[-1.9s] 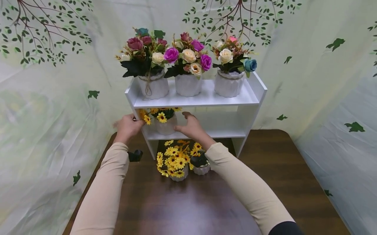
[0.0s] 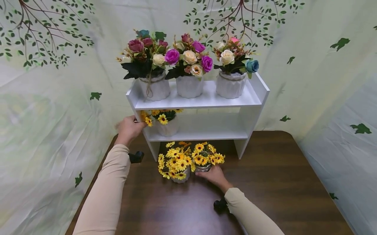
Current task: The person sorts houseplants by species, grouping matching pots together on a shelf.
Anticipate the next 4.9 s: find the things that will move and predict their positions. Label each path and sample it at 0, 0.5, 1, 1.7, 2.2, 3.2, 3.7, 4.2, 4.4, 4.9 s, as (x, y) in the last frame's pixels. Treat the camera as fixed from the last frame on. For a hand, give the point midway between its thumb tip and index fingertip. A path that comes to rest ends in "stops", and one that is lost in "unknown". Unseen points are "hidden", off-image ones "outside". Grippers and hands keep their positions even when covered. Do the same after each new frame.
twine-tied white pot of yellow sunflowers: (204, 160) (205, 160) (213, 162) (243, 153) (233, 136) (209, 120) (203, 120) (200, 120) stops
right hand: (196, 166) (196, 166) (207, 165) (236, 155) (226, 139) (201, 120) (195, 118) (192, 119) (194, 120) (204, 153)

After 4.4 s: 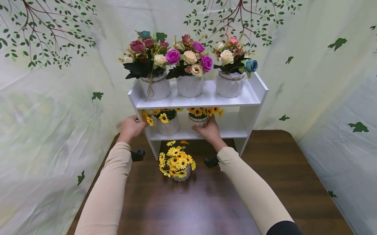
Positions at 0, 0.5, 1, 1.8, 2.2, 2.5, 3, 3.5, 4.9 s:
white pot of dense yellow daisies: (178, 164) (178, 164) (178, 164) (178, 164) (177, 164) (177, 166) (199, 168) (234, 152) (234, 123)
right hand: (195, 119) (204, 151) (190, 170) (173, 167) (174, 167) (172, 170) (194, 172) (226, 158) (226, 127)

